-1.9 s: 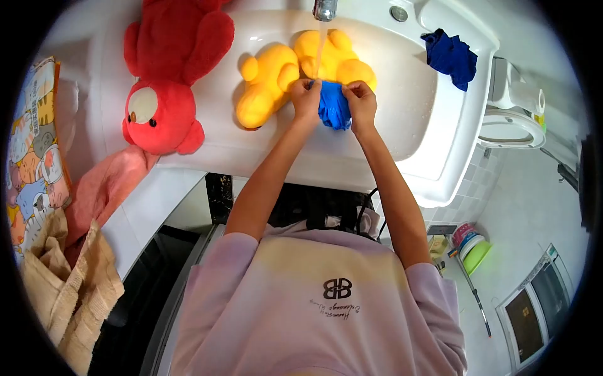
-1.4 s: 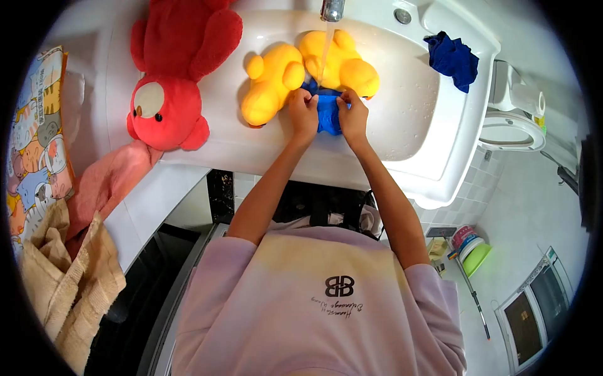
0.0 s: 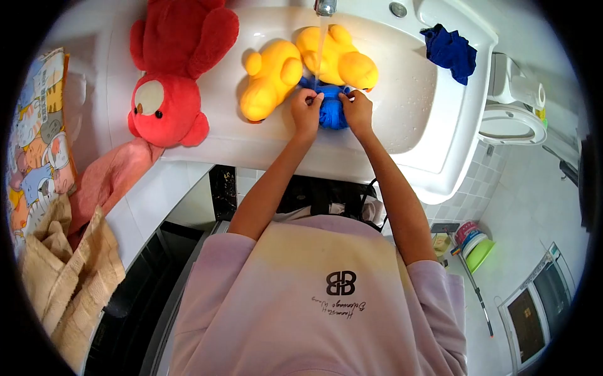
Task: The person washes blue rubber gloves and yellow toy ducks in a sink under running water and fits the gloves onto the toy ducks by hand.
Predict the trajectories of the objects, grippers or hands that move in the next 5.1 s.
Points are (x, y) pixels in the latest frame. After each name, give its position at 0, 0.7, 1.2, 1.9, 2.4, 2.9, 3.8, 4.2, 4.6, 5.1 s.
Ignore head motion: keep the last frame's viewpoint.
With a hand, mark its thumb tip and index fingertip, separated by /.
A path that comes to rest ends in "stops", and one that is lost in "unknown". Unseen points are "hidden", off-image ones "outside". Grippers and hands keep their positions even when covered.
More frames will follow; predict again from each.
blue rubber glove: (332, 110) (330, 101) (331, 103) (320, 97) (344, 95) (384, 82) (316, 71) (302, 36) (294, 50) (286, 80)
blue rubber glove: (308, 84) (308, 84) (308, 84) (308, 84) (348, 118) (371, 107) (324, 100) (319, 92) (353, 95) (366, 70)
left hand: (321, 95)/(315, 98) (319, 86)/(318, 87) (326, 85)/(322, 87) (289, 116)/(294, 116) (287, 120)/(293, 120) (326, 76)/(350, 79) (314, 64)/(315, 47) (297, 30)/(298, 16) (290, 44)/(289, 33) (284, 39)/(284, 51)
right hand: (342, 95)/(348, 98) (342, 87)/(344, 90) (336, 98)/(339, 84) (329, 102)/(319, 86) (346, 96)/(344, 88) (393, 79)/(401, 55) (354, 67)/(324, 66) (330, 81)/(321, 81) (358, 87)/(359, 78) (389, 58)/(382, 58)

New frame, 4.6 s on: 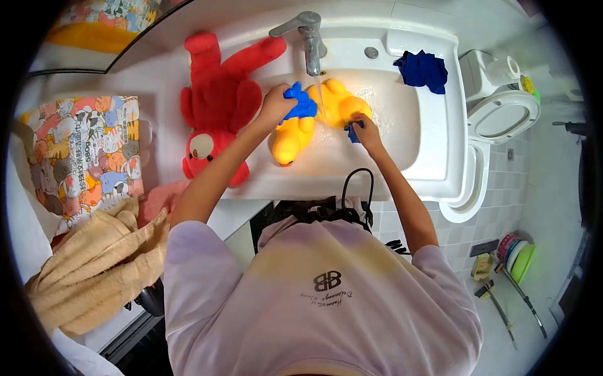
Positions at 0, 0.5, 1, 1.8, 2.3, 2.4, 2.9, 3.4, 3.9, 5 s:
blue rubber glove: (300, 104) (296, 125) (311, 104) (307, 134) (306, 127) (304, 131) (310, 122) (316, 114) (317, 112) (299, 121)
blue rubber glove: (354, 131) (355, 106) (328, 120) hidden hidden hidden hidden hidden hidden (351, 106)
left hand: (295, 101)/(294, 93) (289, 98)/(292, 106) (297, 90)/(305, 89) (295, 113)/(309, 114) (295, 111)/(302, 110) (293, 117)/(305, 107) (310, 116)/(321, 109) (312, 110)/(323, 104) (310, 106)/(322, 101) (282, 110)/(289, 110)
right hand: (354, 123)/(354, 116) (364, 93)/(361, 95) (331, 98)/(315, 104) (302, 138)/(294, 118) (310, 102)/(299, 104) (300, 109)/(292, 109) (300, 130)/(307, 125) (298, 116)/(308, 117) (299, 111)/(308, 117) (363, 93)/(363, 86)

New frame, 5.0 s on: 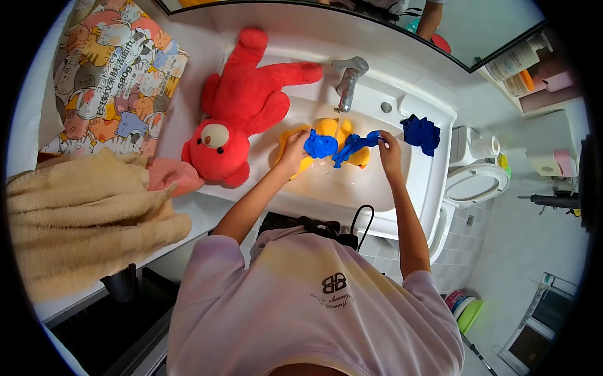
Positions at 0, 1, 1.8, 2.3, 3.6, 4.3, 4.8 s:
blue rubber glove: (320, 145) (332, 140) (330, 138) (336, 130) (347, 106) (348, 105) (352, 110)
left hand: (310, 130)/(313, 133) (297, 123)/(290, 122) (330, 136)/(331, 135) (319, 118)/(320, 116) (336, 82)/(335, 80) (354, 100)/(347, 95) (362, 97)/(358, 96)
right hand: (377, 139)/(378, 133) (363, 139)/(361, 139) (339, 144)/(339, 143) (357, 128)/(356, 131) (364, 89)/(363, 89) (361, 80)/(361, 82) (380, 112)/(379, 108)

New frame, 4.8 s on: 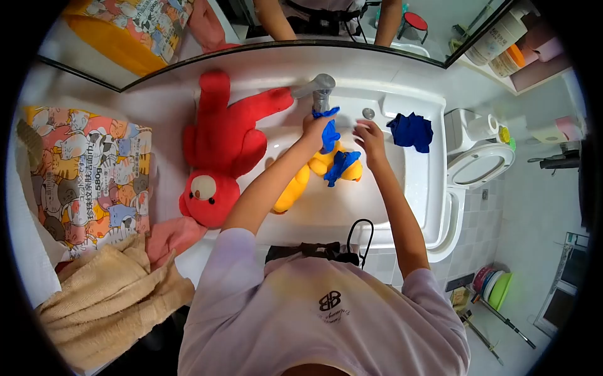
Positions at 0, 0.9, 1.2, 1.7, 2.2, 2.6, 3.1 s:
blue rubber glove: (329, 132) (326, 137) (327, 140) (326, 142) (324, 144) (325, 147) (326, 156)
left hand: (336, 115)/(332, 115) (334, 117)/(328, 115) (333, 117)/(327, 116) (334, 116)/(326, 116) (332, 118)/(326, 122) (334, 120)/(328, 123) (330, 135)/(321, 133)
right hand: (358, 128)/(357, 122) (393, 180)/(389, 179) (387, 181)/(383, 180) (377, 184)/(372, 184) (375, 189)/(370, 189) (394, 207)/(390, 206) (404, 214)/(400, 215)

